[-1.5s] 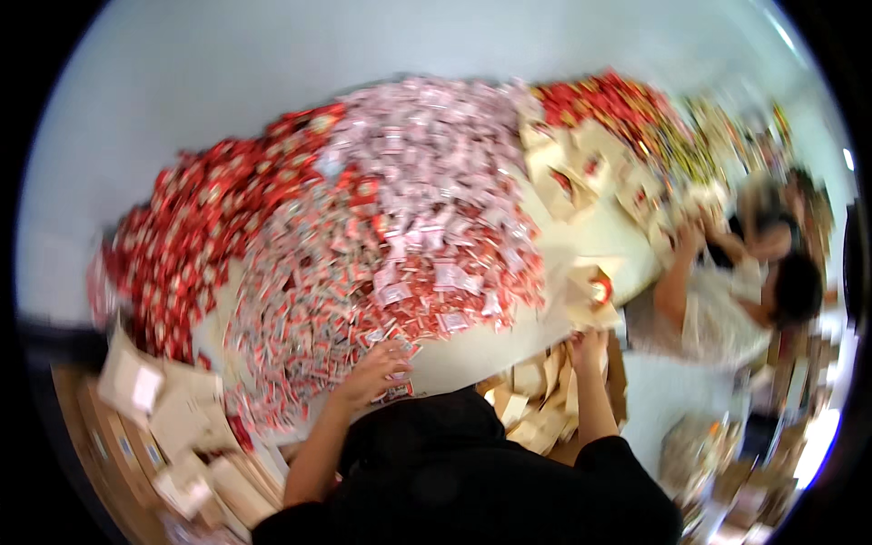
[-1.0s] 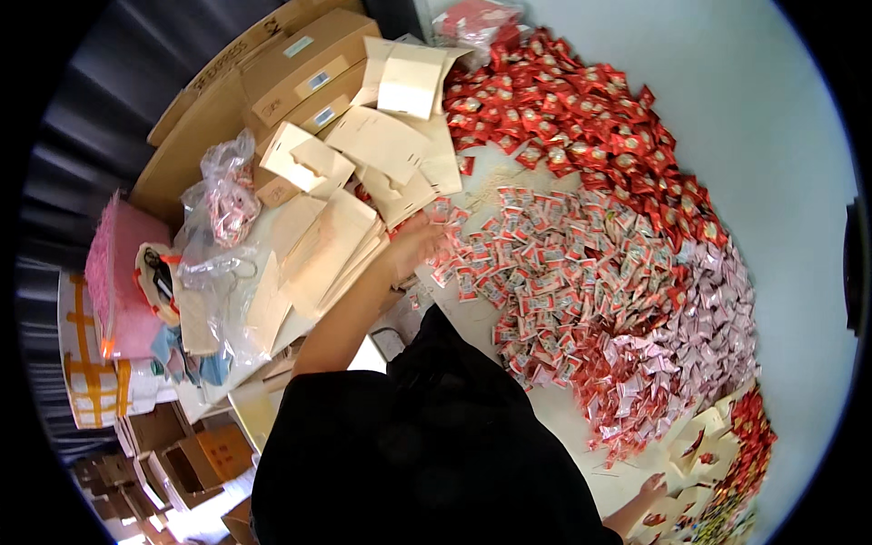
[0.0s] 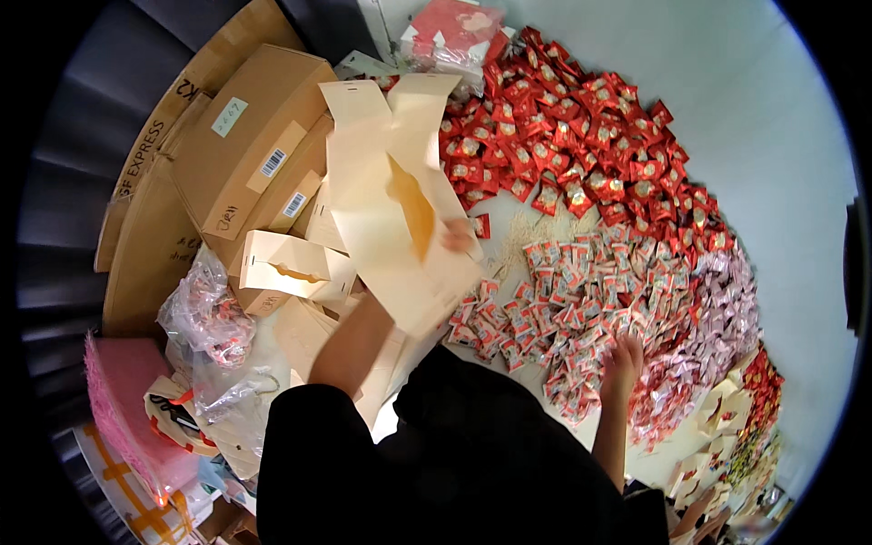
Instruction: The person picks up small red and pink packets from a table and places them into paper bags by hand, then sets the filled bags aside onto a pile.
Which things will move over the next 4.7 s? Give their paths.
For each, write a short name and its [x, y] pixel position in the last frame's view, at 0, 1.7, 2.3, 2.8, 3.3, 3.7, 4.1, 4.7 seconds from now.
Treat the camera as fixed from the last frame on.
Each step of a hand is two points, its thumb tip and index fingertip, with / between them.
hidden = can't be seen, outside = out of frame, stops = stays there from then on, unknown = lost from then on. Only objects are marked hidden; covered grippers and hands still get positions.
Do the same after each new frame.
tan paper bag: [405, 218] [471, 331] [505, 313] [517, 343] [585, 390] [604, 409] [626, 432] [635, 444]
handful of red and pink packets: hidden [565, 231] [727, 345] [749, 333] [649, 459] [649, 447] [677, 464] [648, 453]
left hand: [428, 215]/[435, 229] [433, 350]/[440, 313] [461, 342]/[466, 307] [480, 372]/[474, 341] [546, 395]/[541, 358] [567, 410]/[565, 377] [600, 427]/[601, 399] [611, 436]/[618, 407]
right hand: [620, 349]/[628, 334] [532, 255]/[542, 231] [699, 337]/[705, 336] [708, 319]/[723, 305] [625, 449]/[643, 444] [629, 437]/[641, 433] [650, 439]/[660, 434] [613, 444]/[619, 435]

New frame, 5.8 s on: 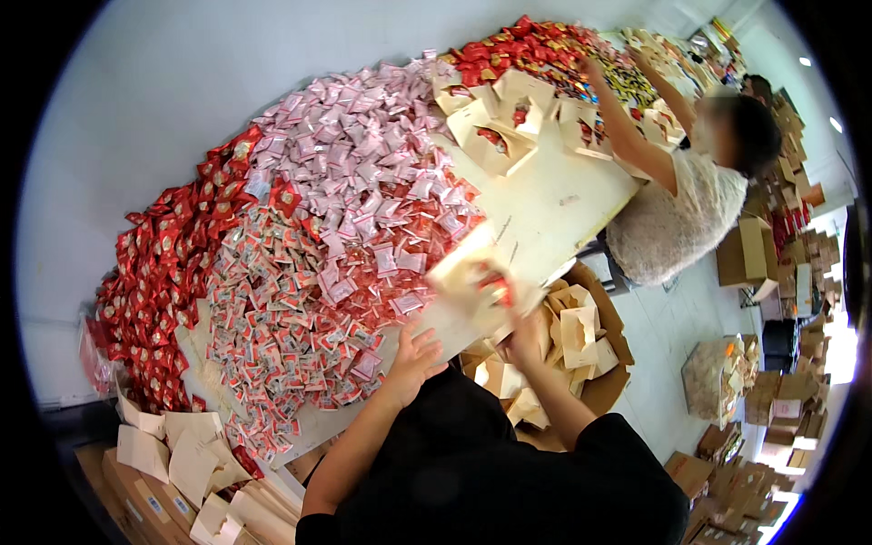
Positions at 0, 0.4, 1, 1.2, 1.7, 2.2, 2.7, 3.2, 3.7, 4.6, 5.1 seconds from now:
tan paper bag: [480, 289] [600, 174] [585, 178] stops
tan paper bag: [193, 466] [193, 466] [195, 470] [193, 465] [189, 461] [201, 448] [235, 469] [208, 463] [206, 451] [215, 432] [270, 423]
handful of red and pink packets: [495, 287] [598, 172] [582, 181] stops
handful of red and pink packets: hidden hidden hidden hidden hidden hidden [182, 354] [243, 338] [264, 247] [425, 187] [416, 332]
left hand: [434, 349]/[420, 326] [322, 393]/[321, 383] [217, 471]/[218, 468] [217, 460]/[216, 457] [207, 443]/[208, 440] [224, 441]/[217, 434] [264, 471]/[240, 458] [242, 474]/[232, 460] [243, 466]/[233, 453] [244, 454]/[235, 444] [276, 431]/[268, 425]
right hand: [514, 309]/[513, 301] [582, 190]/[579, 182] [417, 233]/[419, 225] [391, 234]/[394, 224] [207, 455]/[185, 413] [223, 443]/[194, 400] [171, 358]/[156, 343] [234, 354]/[224, 337] [230, 274]/[232, 253] [363, 208]/[356, 183] [413, 330]/[403, 321]

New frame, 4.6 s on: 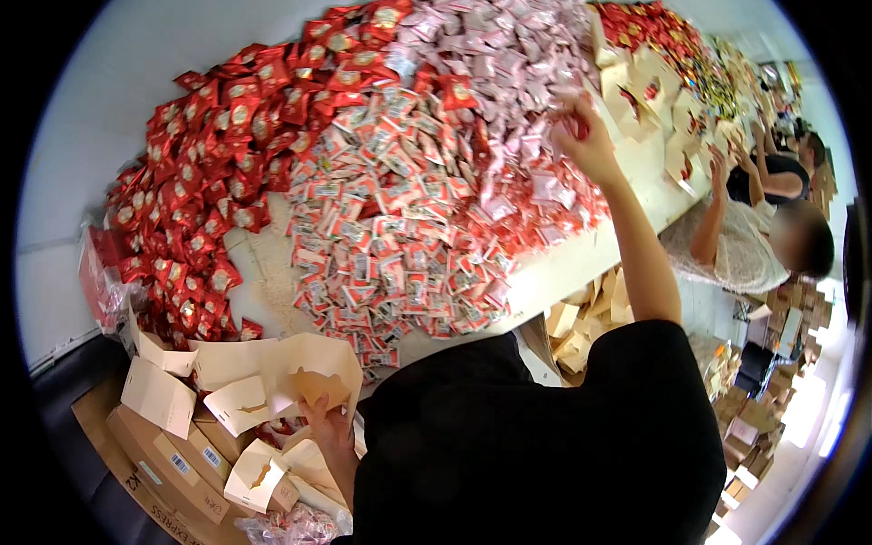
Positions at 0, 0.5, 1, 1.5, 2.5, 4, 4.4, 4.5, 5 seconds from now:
tan paper bag: [313, 381] [406, 364] [494, 290] [511, 263] [533, 238] [688, 172] stops
tan paper bag: [244, 405] [244, 405] [244, 405] [244, 405] [244, 405] [261, 393] [254, 390] [262, 396] [363, 352]
handful of red and pink packets: [572, 125] [523, 261] [549, 239] [519, 257] [530, 234] [687, 173] stops
left hand: [323, 397]/[303, 382] [379, 368]/[358, 357] [483, 294]/[446, 287] [510, 270]/[481, 260] [548, 250]/[513, 233] [279, 394]/[274, 390] [252, 398]/[256, 390] [260, 410]/[261, 400] [362, 373]/[325, 345]
right hand: [553, 133]/[551, 105] [539, 262]/[533, 252] [573, 264]/[572, 244] [564, 288]/[560, 265] [611, 260]/[616, 226] [597, 201]/[593, 201] [586, 266]/[585, 258] [507, 295]/[512, 279] [375, 349]/[377, 292]

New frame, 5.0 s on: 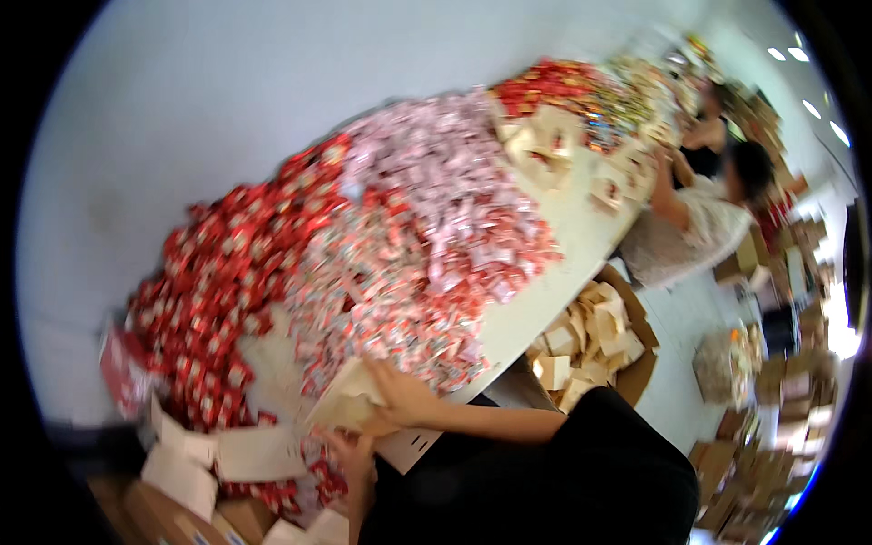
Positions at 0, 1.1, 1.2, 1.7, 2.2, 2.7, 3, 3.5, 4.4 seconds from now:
tan paper bag: [365, 413] [303, 465] [299, 467] [350, 473] [332, 411] [308, 406] [369, 437] [332, 417] [369, 433]
handful of red and pink packets: hidden [270, 311] [304, 346] [387, 316] [460, 347] [437, 336] [457, 379] [453, 361] [457, 364]
left hand: [369, 434]/[334, 415] [330, 491]/[312, 474] [325, 490]/[307, 471] [361, 492]/[355, 477] [344, 423]/[327, 414] [317, 426]/[311, 416] [379, 445]/[379, 430] [341, 428]/[340, 414] [376, 446]/[365, 446]
right hand: [374, 404]/[367, 356] [281, 317]/[261, 304] [306, 339]/[287, 327] [384, 335]/[373, 317] [452, 364]/[465, 328] [453, 352]/[442, 326] [451, 382]/[444, 381] [442, 364]/[428, 355] [465, 370]/[455, 360]

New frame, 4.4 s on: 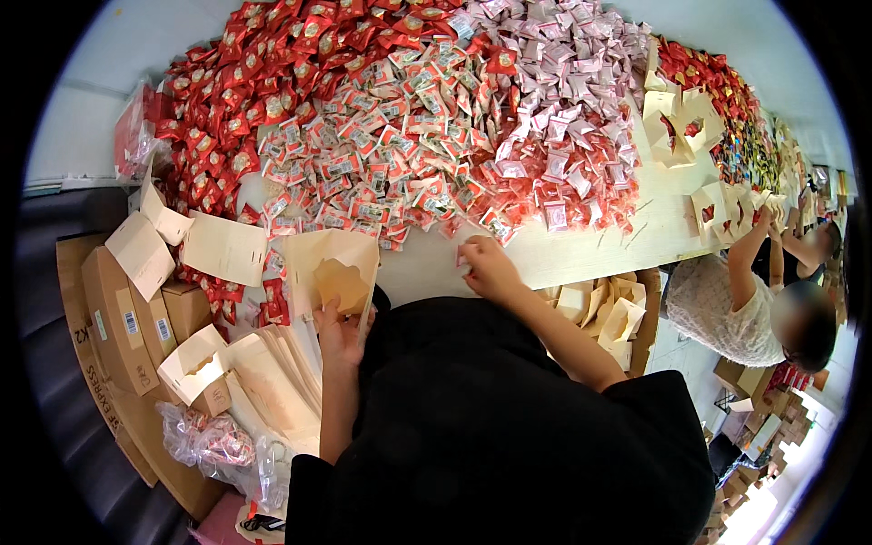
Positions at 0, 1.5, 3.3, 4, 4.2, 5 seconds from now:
tan paper bag: [334, 279] [445, 267] [572, 237] [671, 221] [693, 200] hidden
tan paper bag: [225, 249] [225, 249] [225, 249] [225, 249] [225, 249] [221, 268]
handful of red and pink packets: [465, 256] [510, 207] [574, 236] [671, 219] hidden hidden
left hand: [335, 295]/[326, 290] [437, 287]/[406, 274] [559, 245]/[550, 216] [549, 245]/[538, 223] [382, 253]/[377, 238] [228, 281]/[235, 278]
right hand: [468, 267]/[465, 251] [512, 214]/[515, 198] [629, 279]/[649, 265] [657, 232]/[651, 228] [674, 198]/[669, 194] [551, 204]/[555, 198]

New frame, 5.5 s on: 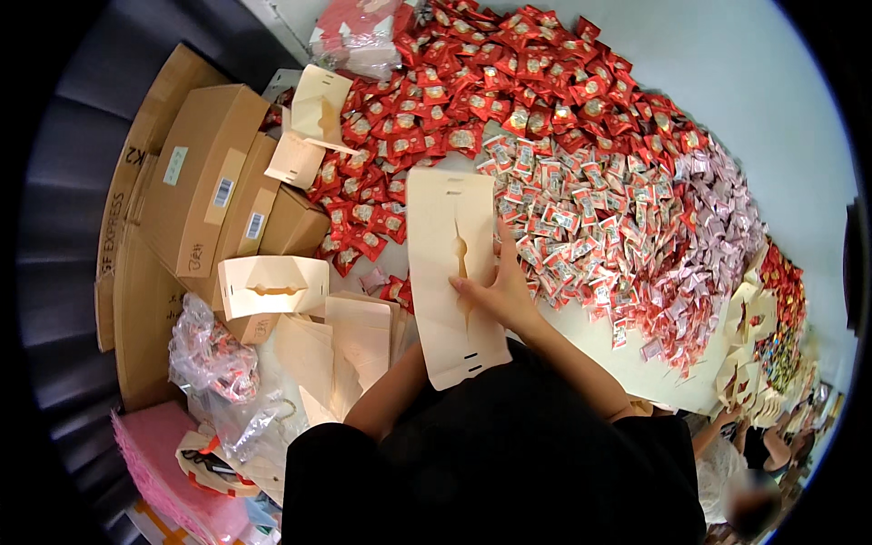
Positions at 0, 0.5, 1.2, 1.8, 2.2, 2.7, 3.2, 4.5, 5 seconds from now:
tan paper bag: [456, 277] [439, 290] [419, 320] [355, 286] [388, 249] [406, 247] [433, 255] [653, 360] [675, 367]
handful of red and pink packets: hidden hidden [480, 276] [536, 199] [705, 231] [698, 186] [685, 372] [692, 368] [678, 375]
left hand: [458, 258]/[486, 272] [437, 299]/[404, 265] [405, 334]/[385, 300] [355, 317]/[346, 293] [385, 277]/[388, 262] [395, 278]/[390, 261] [420, 280]/[423, 266] [643, 355]/[633, 330] [651, 364]/[645, 338]
right hand: [464, 278]/[506, 218] [454, 307]/[484, 250] [481, 292]/[469, 277] [522, 200]/[528, 188] [717, 221]/[716, 223] [698, 187]/[703, 178] [697, 354]/[697, 356] [682, 372]/[691, 358] [672, 379]/[685, 356]

